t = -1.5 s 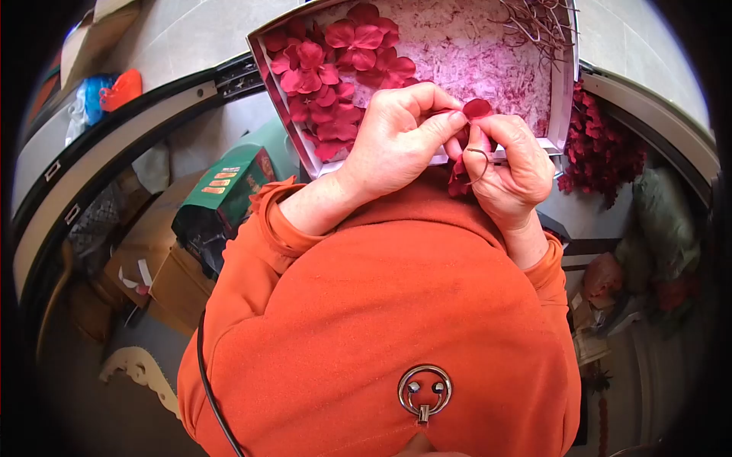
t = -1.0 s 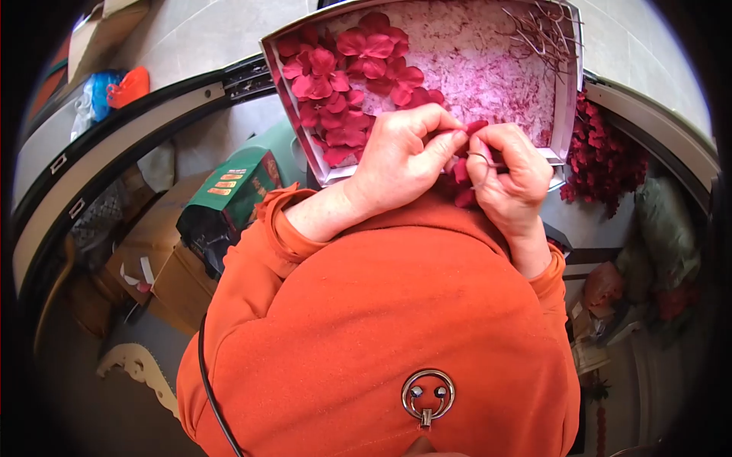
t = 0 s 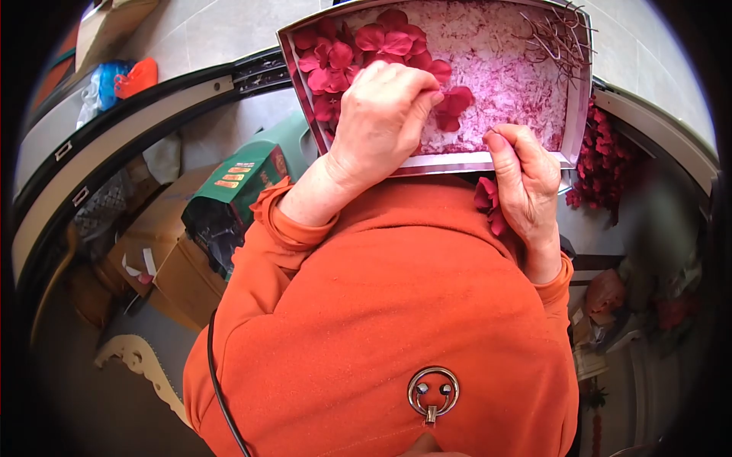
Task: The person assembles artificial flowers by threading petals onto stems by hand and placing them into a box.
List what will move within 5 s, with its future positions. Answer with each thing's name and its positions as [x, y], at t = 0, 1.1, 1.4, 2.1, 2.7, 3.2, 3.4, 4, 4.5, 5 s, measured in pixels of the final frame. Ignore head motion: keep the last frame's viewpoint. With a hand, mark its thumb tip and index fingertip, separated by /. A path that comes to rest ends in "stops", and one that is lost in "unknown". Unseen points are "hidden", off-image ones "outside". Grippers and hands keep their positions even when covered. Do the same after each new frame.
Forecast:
brown stem with red flowers: [491, 201] [488, 193] [487, 195] [486, 167] [485, 165] [484, 163] [472, 186] [469, 189] [496, 205] [488, 221]
red fabric petal: hidden [486, 124] [472, 117] [475, 120] [477, 122] [480, 120] [475, 117] [479, 124] [482, 143] hidden
red fabric petal: [452, 106] [452, 106] [452, 106] [452, 106] [452, 106] [452, 106] [452, 106] [452, 106] [452, 106] [466, 110]
left hand: [434, 96]/[433, 89] [477, 138]/[489, 122] [466, 120]/[479, 118] [472, 126]/[472, 134] [467, 128]/[465, 129] [476, 130]/[476, 137] [472, 126]/[474, 133] [472, 127]/[476, 135] [472, 152]/[471, 159] [458, 126]/[454, 105]
right hand: [492, 137]/[495, 135] [488, 134]/[489, 126] [494, 136]/[493, 138] [483, 142]/[493, 146] [482, 145]/[490, 148] [480, 148]/[485, 147] [485, 146]/[489, 142] [486, 146]/[487, 139] [493, 162]/[498, 153] [480, 189]/[487, 187]

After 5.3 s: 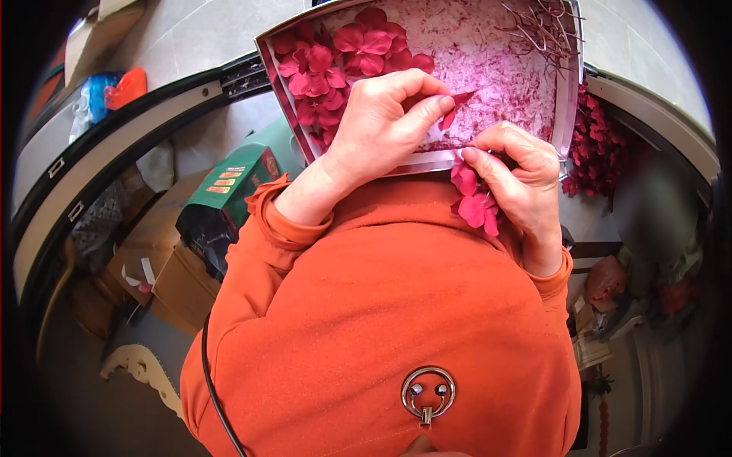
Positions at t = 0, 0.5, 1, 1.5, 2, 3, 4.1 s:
brown stem with red flowers: [474, 197] [460, 183] [467, 179] [461, 179] [450, 176] [446, 175] [449, 166]
red fabric petal: [455, 105] [464, 117] [466, 113] [461, 109] stops
left hand: [448, 102]/[440, 99] [454, 100]/[445, 113] [457, 115]/[458, 113] [458, 117]/[458, 115] [454, 116]/[452, 115] [457, 119]/[456, 114] [455, 115]/[457, 111]
right hand: [470, 155]/[475, 152] [469, 141]/[473, 132] [470, 137]/[472, 133] [469, 130]/[472, 121] [473, 132]/[476, 129] [472, 137]/[472, 133] [471, 129]/[471, 121]

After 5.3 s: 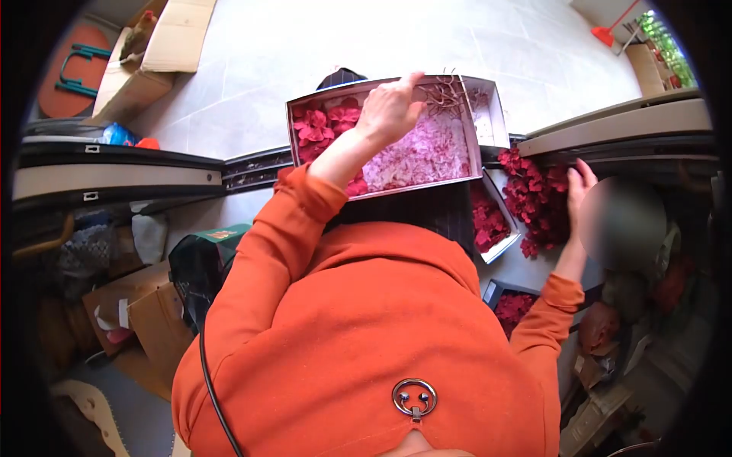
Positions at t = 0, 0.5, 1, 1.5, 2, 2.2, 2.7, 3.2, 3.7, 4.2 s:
brown branched stem: hidden hidden hidden hidden [408, 160] [402, 171] [405, 236] [427, 243] [422, 231] [416, 219]
red fabric petal: hidden hidden hidden hidden hidden hidden [372, 158] [381, 147] [407, 166] [416, 181]
left hand: [422, 104]/[417, 80] [409, 113]/[407, 110] [392, 128]/[389, 139] [395, 164]/[397, 171] [400, 160]/[409, 157] [398, 162]/[405, 159] [415, 213]/[418, 184] [379, 143]/[379, 137] [387, 176]/[392, 171] [401, 179]/[407, 158]
right hand: [572, 170]/[579, 159] [443, 121]/[438, 108] [437, 119]/[435, 111] [415, 178]/[407, 162] [443, 170]/[444, 160] [426, 176]/[427, 163] [421, 221]/[417, 223] [421, 216]/[418, 221] [397, 188]/[395, 188] [417, 196]/[416, 195]

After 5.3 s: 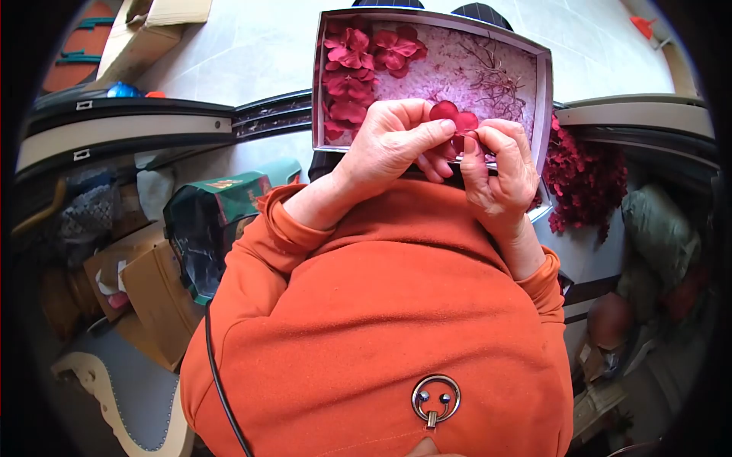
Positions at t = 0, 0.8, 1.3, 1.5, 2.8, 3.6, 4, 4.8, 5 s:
brown branched stem: [476, 142] [481, 151] [480, 155] [480, 155] [440, 142] [448, 154] [448, 164] stops
red fabric petal: hidden hidden hidden hidden [416, 69] [429, 107] [440, 117] [447, 114] [446, 114]
left hand: [449, 125]/[455, 130] [453, 125]/[457, 132] [455, 125]/[455, 137] [456, 126]/[455, 137] [406, 75]/[401, 71] [430, 105]/[437, 105] [443, 119]/[445, 120] [443, 124]/[438, 122] [442, 123]/[438, 120]
right hand: [466, 138]/[476, 128] [469, 135]/[478, 128] [468, 137]/[476, 127] [467, 137]/[475, 126] [439, 125]/[438, 118] [452, 136]/[451, 141] [453, 138]/[453, 153] stops

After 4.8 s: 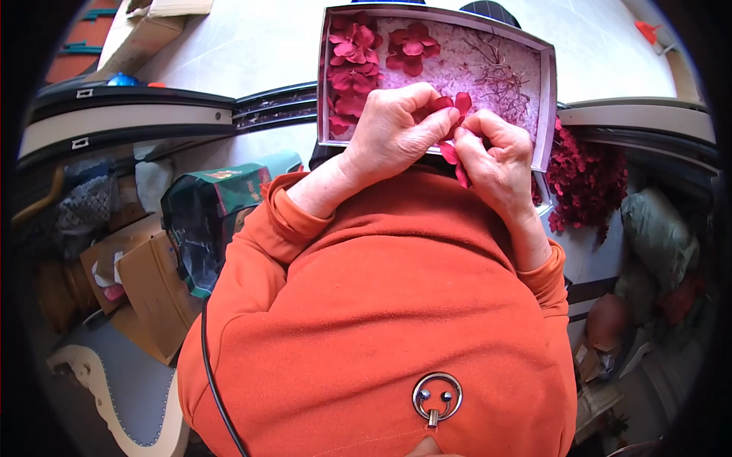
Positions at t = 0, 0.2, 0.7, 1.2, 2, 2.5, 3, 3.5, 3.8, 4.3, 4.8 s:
brown branched stem: [456, 157] [456, 157] [457, 160] [459, 163] [461, 163] [461, 165] [456, 152] [455, 153] [458, 133] [446, 133] [442, 99]
red fabric petal: hidden hidden hidden hidden hidden hidden hidden hidden hidden [411, 57] [436, 61]
left hand: [449, 116]/[444, 114] [448, 115]/[444, 112] [449, 116]/[441, 111] [454, 118]/[444, 109] [457, 122]/[447, 113] [459, 123]/[449, 115] [453, 109]/[458, 108] [455, 109]/[452, 112] [451, 103]/[452, 106] [408, 43]/[402, 39] [424, 78]/[428, 58]
right hand: [461, 131]/[460, 146] [461, 133]/[459, 145] [460, 134]/[460, 147] [464, 134]/[462, 149] [465, 135]/[462, 147] [463, 134]/[460, 145] [461, 124]/[459, 136] [458, 126]/[459, 136] [462, 116]/[464, 119] [454, 129]/[453, 128] [445, 84]/[444, 81]

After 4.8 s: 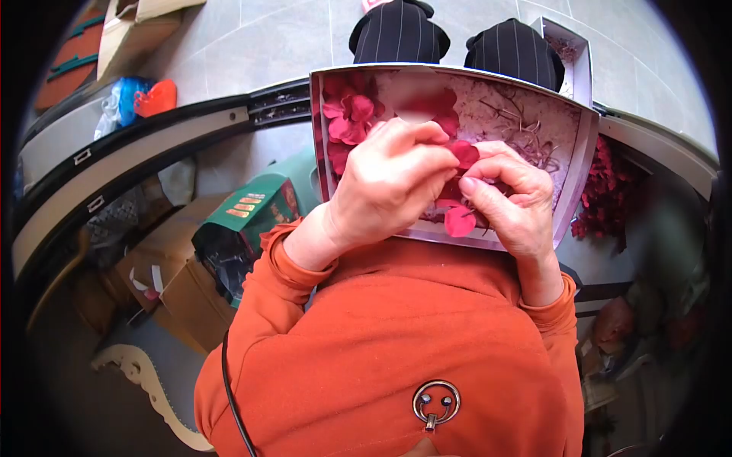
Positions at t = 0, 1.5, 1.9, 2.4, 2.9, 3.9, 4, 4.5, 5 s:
brown branched stem: [459, 209] [449, 203] [446, 203] [445, 204] [448, 199] [485, 197] [484, 196] [470, 210] [467, 198]
red fabric petal: [460, 154] [453, 156] [453, 154] [454, 158] [439, 150] hidden hidden hidden hidden
red fabric petal: hidden [433, 111] [433, 111] [433, 111] [433, 111] [461, 130] [461, 144] [457, 152] [457, 161]
left hand: [442, 175]/[449, 154] [448, 166]/[444, 166] [449, 165]/[444, 165] [449, 165]/[445, 165] [439, 153]/[437, 156] [441, 132]/[441, 124] [446, 135]/[447, 144] [446, 152]/[453, 155] [427, 141]/[436, 158]
right hand: [466, 187]/[465, 180] [463, 180]/[467, 181] [464, 175]/[466, 176] [461, 176]/[465, 178] [475, 193]/[461, 174] [470, 177]/[474, 178] [471, 171]/[476, 171] [476, 166]/[474, 159] [478, 187]/[475, 179]

